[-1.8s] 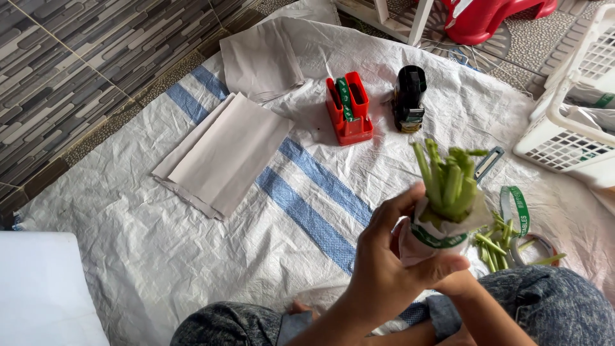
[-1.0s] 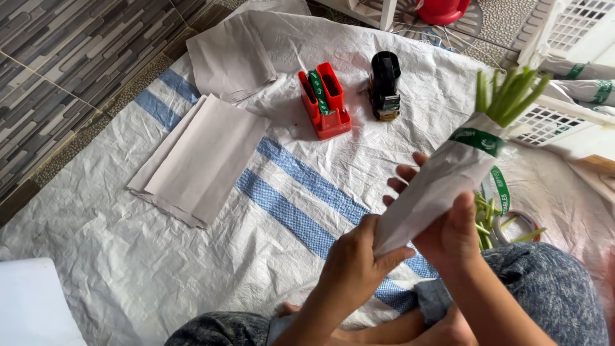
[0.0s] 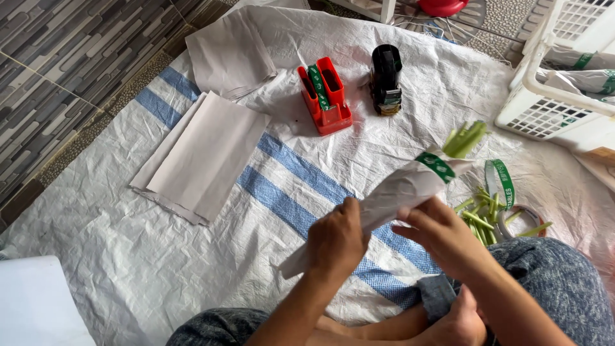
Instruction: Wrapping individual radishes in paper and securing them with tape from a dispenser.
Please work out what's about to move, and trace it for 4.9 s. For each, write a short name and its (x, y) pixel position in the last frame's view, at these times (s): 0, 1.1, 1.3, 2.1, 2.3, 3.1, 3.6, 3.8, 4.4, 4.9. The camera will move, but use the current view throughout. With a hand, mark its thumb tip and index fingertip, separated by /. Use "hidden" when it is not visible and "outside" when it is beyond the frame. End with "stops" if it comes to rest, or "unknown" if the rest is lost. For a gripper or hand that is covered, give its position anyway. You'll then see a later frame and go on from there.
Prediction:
paper-wrapped radish with green stalks: (386, 202) (377, 212) (371, 199) (333, 99) (334, 95) (365, 137) (379, 139) (411, 134) (375, 138) (368, 132)
strip of green printed tape: hidden hidden hidden hidden hidden (342, 141) (330, 137) (319, 128) (327, 133) (328, 138)
left hand: (364, 233)/(353, 212) (327, 229)/(323, 217) (318, 215)/(316, 205) (331, 124)/(324, 114) (331, 121)/(326, 114) (324, 131)/(331, 136) (332, 149)/(336, 150) (321, 149)/(325, 149) (330, 148)/(332, 149) (334, 158)/(333, 156)
right hand: (400, 218)/(399, 206) (387, 222)/(376, 208) (383, 209)/(372, 198) (325, 113)/(333, 110) (323, 103)/(330, 103) (364, 148)/(368, 157) (383, 155)/(379, 151) (416, 152)/(411, 136) (380, 147)/(374, 134) (375, 140)/(369, 126)

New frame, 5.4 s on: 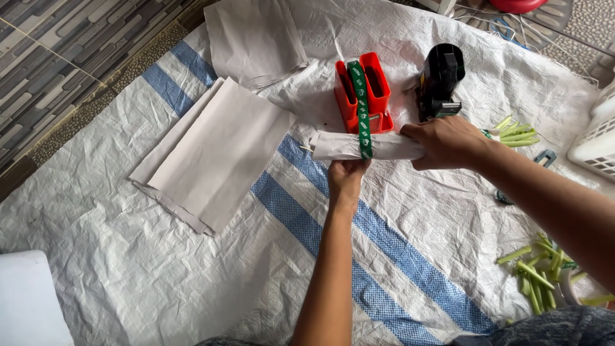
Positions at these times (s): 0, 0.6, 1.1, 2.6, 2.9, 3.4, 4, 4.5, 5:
paper-wrapped radish with green stalks: (411, 145) (413, 151) (424, 167) (440, 248) (465, 341) outside (480, 258) (422, 261) (383, 274)
strip of green printed tape: (365, 140) (372, 143) (377, 159) (367, 236) (381, 344) outside (445, 265) (392, 260) (358, 244)
left hand: (370, 159)/(358, 152) (371, 155)/(367, 151) (323, 143)/(325, 137) (368, 222)/(368, 201) outside/(384, 272) outside/(399, 312) outside (388, 310)/(391, 332) (355, 274)/(340, 301)
right hand: (420, 159)/(411, 139) (421, 171)/(410, 143) (434, 177)/(421, 162) (450, 259)/(434, 216) outside/(463, 299) outside/(492, 322) (488, 334)/(486, 264) (430, 311)/(437, 268) (386, 295)/(404, 261)

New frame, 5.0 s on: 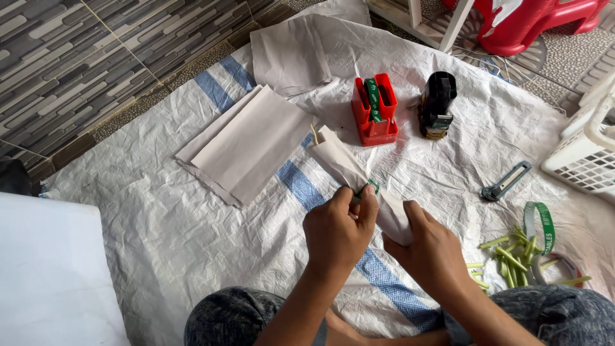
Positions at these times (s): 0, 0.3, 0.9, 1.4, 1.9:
paper-wrapped radish with green stalks: (389, 211) (378, 216) (368, 233) (367, 219) (472, 198)
strip of green printed tape: (371, 187) (355, 188) (322, 190) (293, 192) (398, 197)
left hand: (371, 190)/(358, 215) (390, 206)/(377, 195) (360, 198)/(370, 207) (282, 177)/(296, 189) (445, 257)/(445, 217)
right hand: (389, 244)/(405, 214) (382, 250)/(396, 230) (369, 273)/(370, 226) (390, 266)/(390, 217) (494, 216)/(489, 201)

